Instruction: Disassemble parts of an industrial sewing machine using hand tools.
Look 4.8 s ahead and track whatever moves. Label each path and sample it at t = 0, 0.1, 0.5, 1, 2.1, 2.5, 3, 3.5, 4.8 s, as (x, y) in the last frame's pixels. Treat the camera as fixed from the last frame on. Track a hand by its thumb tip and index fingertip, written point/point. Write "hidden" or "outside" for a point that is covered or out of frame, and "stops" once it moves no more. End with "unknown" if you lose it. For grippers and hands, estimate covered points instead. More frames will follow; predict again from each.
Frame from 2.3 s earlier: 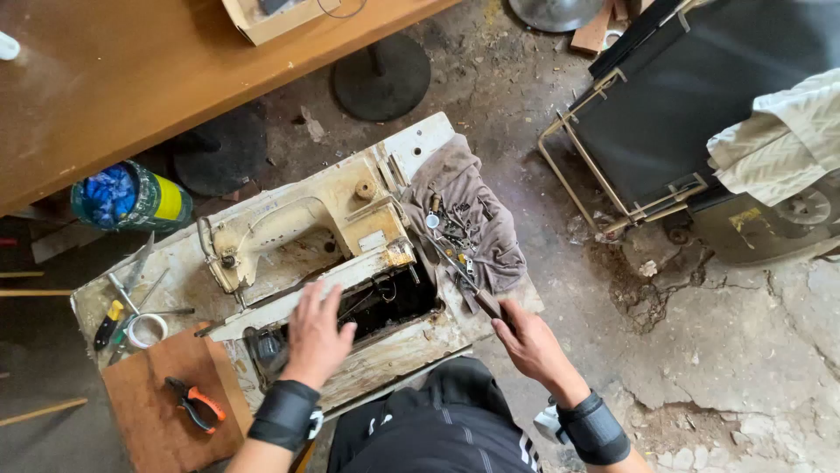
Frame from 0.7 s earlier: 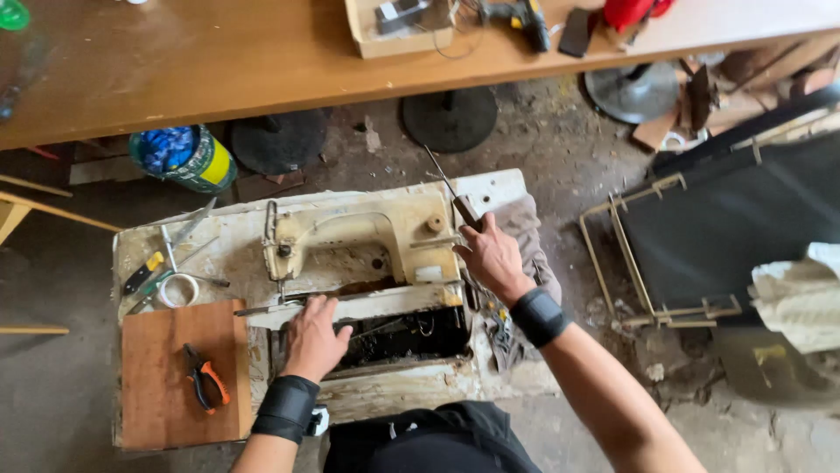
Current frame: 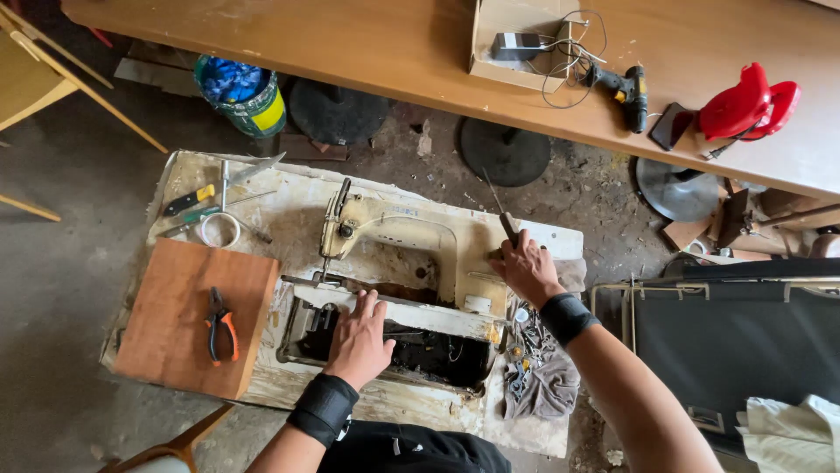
long screwdriver with brown handle: (503, 214) (508, 217) (497, 211) (512, 220) (498, 213) (519, 222) (510, 213) (516, 217) (523, 390)
sewing machine handwheel: (517, 260) (516, 260) (515, 256) (514, 260) (520, 253) (519, 257) (519, 255) (519, 257) (523, 241)
right hand: (492, 261)/(508, 249) (487, 258)/(509, 250) (497, 266)/(505, 247) (485, 257)/(501, 256) (497, 259)/(512, 245) (486, 254)/(509, 250) (492, 258)/(508, 247) (489, 254)/(508, 242) (547, 430)/(545, 397)

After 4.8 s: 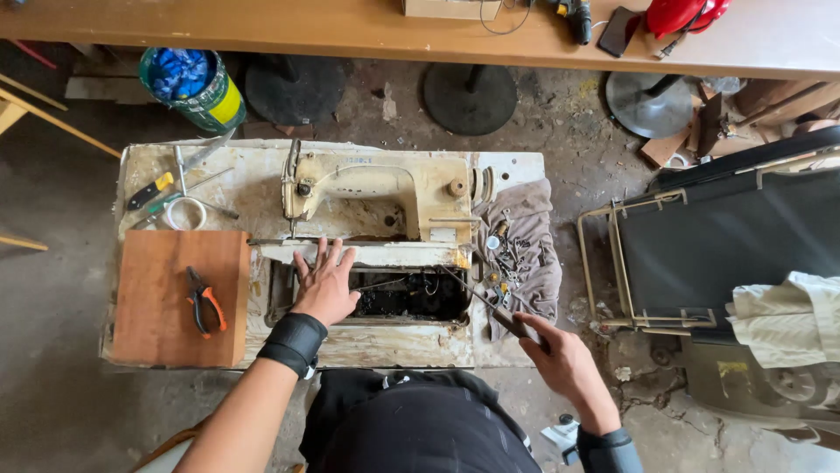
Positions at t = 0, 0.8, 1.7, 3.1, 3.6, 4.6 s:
long screwdriver with brown handle: (496, 311) (440, 310) (409, 346) (422, 298) stops
left hand: (357, 295)/(350, 248) (352, 287)/(357, 233) (352, 264)/(348, 217) (338, 259)/(341, 229) (341, 261)/(341, 225) (348, 260)/(341, 228)
right hand: (523, 343)/(518, 314) (457, 362)/(461, 335) (419, 396)/(427, 373) (425, 340)/(437, 323) (417, 337)/(428, 321) (420, 343)/(437, 323)

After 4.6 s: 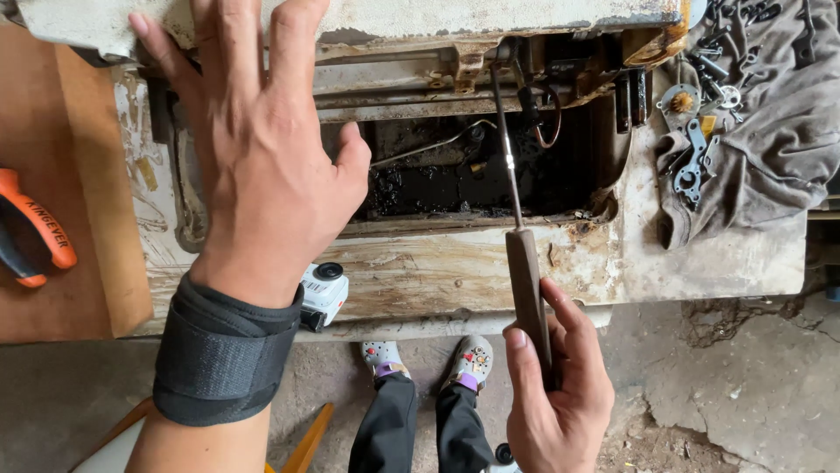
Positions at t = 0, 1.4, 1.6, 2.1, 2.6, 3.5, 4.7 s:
long screwdriver with brown handle: (521, 236) (537, 224) (541, 221) (599, 315) (456, 277) outside (85, 277)
orange and black pliers: (24, 223) (24, 223) (24, 223) (24, 223) (24, 223) outside (583, 236)
left hand: (345, 120)/outside (354, 138)/outside (347, 140)/outside (322, 146)/(288, 9) (27, 205)/outside outside (413, 345)/(395, 275)
right hand: (519, 333)/(553, 286) (530, 323)/(561, 274) (531, 326)/(563, 275) (581, 389)/(600, 363) unknown

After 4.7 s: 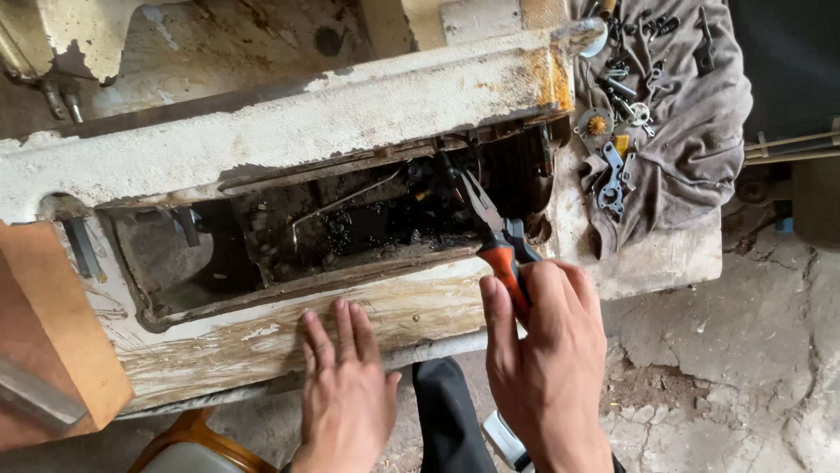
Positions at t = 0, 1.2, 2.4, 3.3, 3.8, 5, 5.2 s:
orange and black pliers: (503, 250) (487, 215) (484, 226) (478, 233) (478, 217) (493, 211) (494, 205)
left hand: (379, 359)/(349, 298) (367, 344)/(362, 299) (369, 333)/(357, 315) (360, 349)/(352, 308) (364, 345)/(352, 305) (365, 345)/(359, 302) (369, 338)/(358, 295)
right hand: (490, 279)/(517, 305) (479, 235)/(502, 285) (471, 256)/(500, 285) (457, 259)/(481, 288) (455, 246)/(482, 288) (475, 231)/(497, 279) (489, 230)/(470, 230)

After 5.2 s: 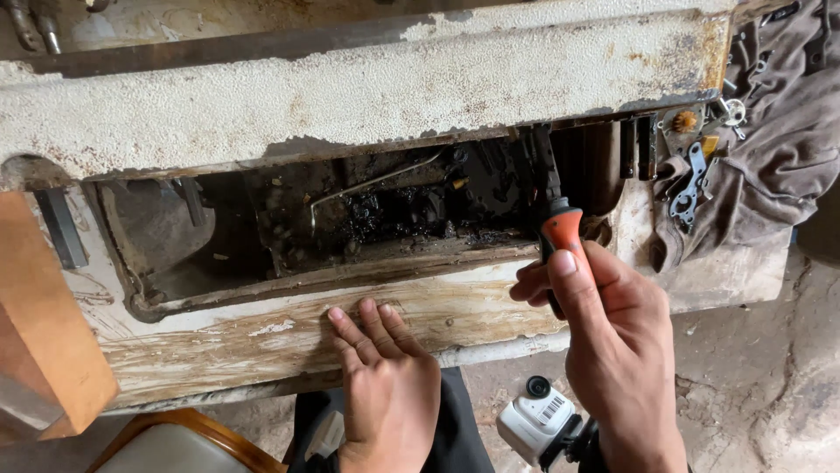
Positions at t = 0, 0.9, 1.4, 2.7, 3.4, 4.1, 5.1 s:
orange and black pliers: (559, 221) (551, 215) (548, 212) (546, 275) (558, 176) (595, 196) (640, 242)
right hand: (566, 253)/(531, 247) (553, 247)/(563, 293) (560, 240)/(541, 278) (560, 304)/(529, 303) (572, 195)/(529, 229) (613, 227)/(571, 253) (600, 283)/(624, 291)

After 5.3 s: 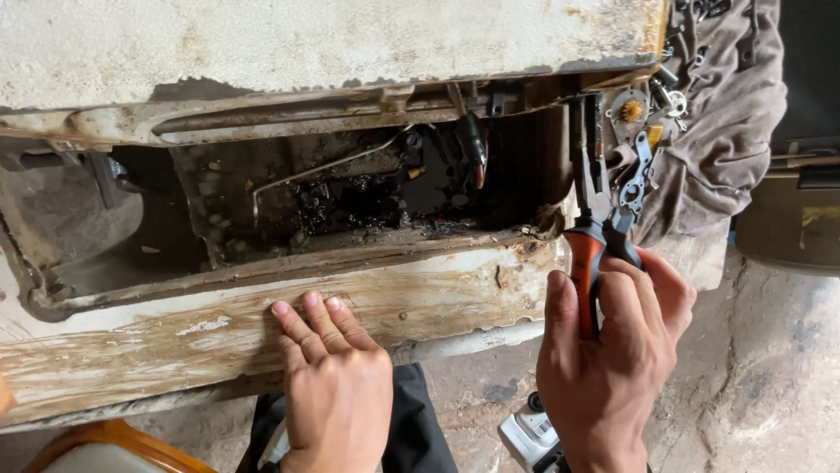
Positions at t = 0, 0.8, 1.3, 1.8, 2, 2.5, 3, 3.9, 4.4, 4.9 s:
orange and black pliers: (598, 236) (492, 318) (296, 322) outside outside outside stops
dark metal feed bar assembly: hidden outside outside outside outside outside (78, 139) (56, 176) outside outside
left hand: (347, 348)/(332, 294) (356, 333)/(343, 286) (209, 432)/(182, 364) outside outside outside outside (78, 238)/(18, 121) (1, 270)/outside outside
right hand: (558, 275)/(579, 287) (469, 354)/(486, 354) (252, 375)/(280, 364) outside outside outside (134, 225)/(155, 184) (137, 236)/(148, 226) (86, 237)/(125, 182) (17, 239)/(71, 182)

